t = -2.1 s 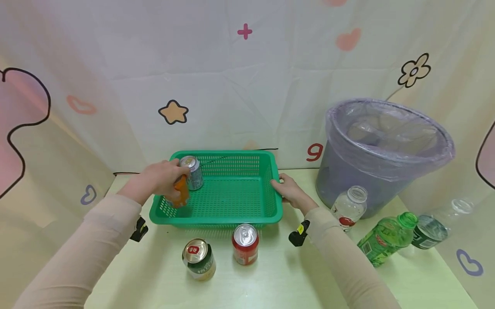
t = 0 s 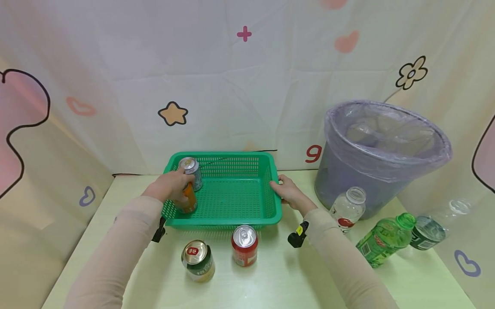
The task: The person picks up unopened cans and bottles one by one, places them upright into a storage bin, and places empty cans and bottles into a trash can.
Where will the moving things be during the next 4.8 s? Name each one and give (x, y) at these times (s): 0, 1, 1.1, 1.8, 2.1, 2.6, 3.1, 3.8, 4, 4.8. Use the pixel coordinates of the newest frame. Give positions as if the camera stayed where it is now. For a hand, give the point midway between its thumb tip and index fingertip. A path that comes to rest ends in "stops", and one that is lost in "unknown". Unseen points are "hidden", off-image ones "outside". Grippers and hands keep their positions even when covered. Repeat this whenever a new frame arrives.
left hand: (195, 190) (198, 188) (198, 188) (199, 184) (199, 184) (199, 183) (200, 183) (198, 182) (198, 183) (204, 182)

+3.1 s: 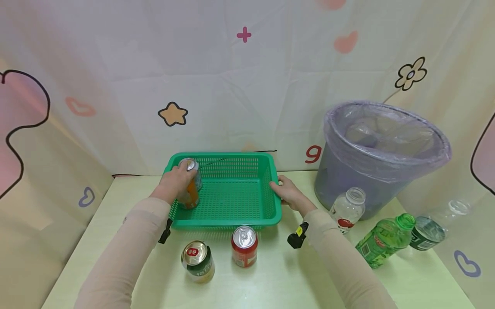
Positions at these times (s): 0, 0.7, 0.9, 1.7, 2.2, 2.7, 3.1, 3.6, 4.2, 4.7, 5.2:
left hand: (199, 183) (198, 183) (198, 183) (203, 182) (205, 189) (205, 196) (206, 201) (207, 214) (207, 227) (213, 238) (215, 245)

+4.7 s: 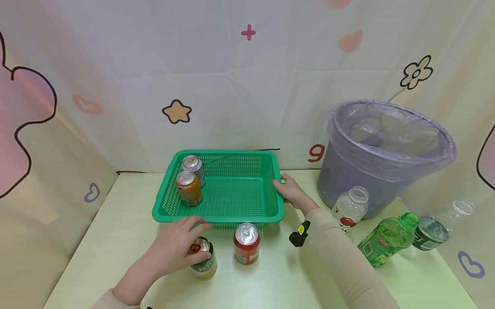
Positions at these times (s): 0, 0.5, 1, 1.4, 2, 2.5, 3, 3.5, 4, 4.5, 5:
left hand: (215, 234) (218, 241) (219, 248) (216, 251) (216, 252) (216, 251) (216, 251) (217, 250) (217, 250) (214, 250) (210, 244)

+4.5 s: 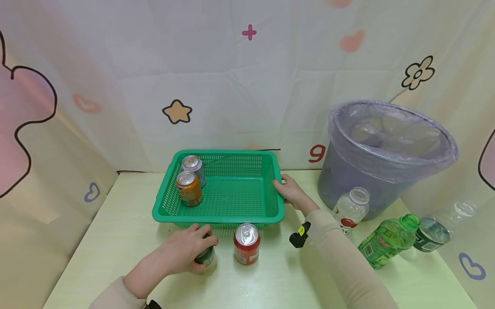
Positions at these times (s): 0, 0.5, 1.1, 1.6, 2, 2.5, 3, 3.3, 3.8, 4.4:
green and gold can: (203, 255) (199, 251) (195, 248) (192, 244) (189, 238) (187, 225) (186, 210) (181, 200) (176, 192) (181, 194)
left hand: (214, 250) (210, 245) (206, 243) (202, 239) (199, 233) (198, 220) (196, 205) (190, 195) (187, 186) (192, 189)

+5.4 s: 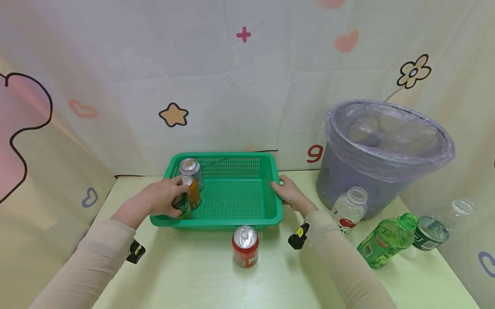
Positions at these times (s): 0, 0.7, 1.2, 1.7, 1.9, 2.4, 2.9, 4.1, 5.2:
left hand: (189, 201) (191, 204) (192, 205) (193, 205) (193, 206) (193, 205) (193, 204) (192, 201) (225, 221)

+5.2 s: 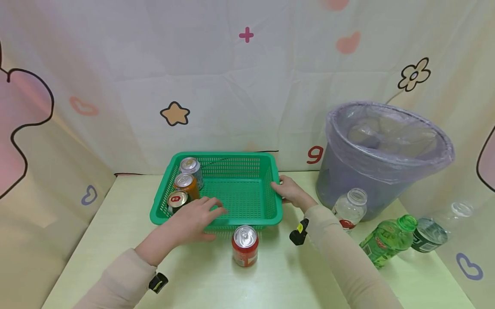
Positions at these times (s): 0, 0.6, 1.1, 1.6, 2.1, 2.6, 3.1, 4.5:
red can: (245, 246) (245, 246) (245, 246) (247, 248) (247, 249) (246, 253) (246, 254) (248, 256)
left hand: (225, 221) (243, 232) (256, 240) (258, 242) (256, 244) (255, 247) stops

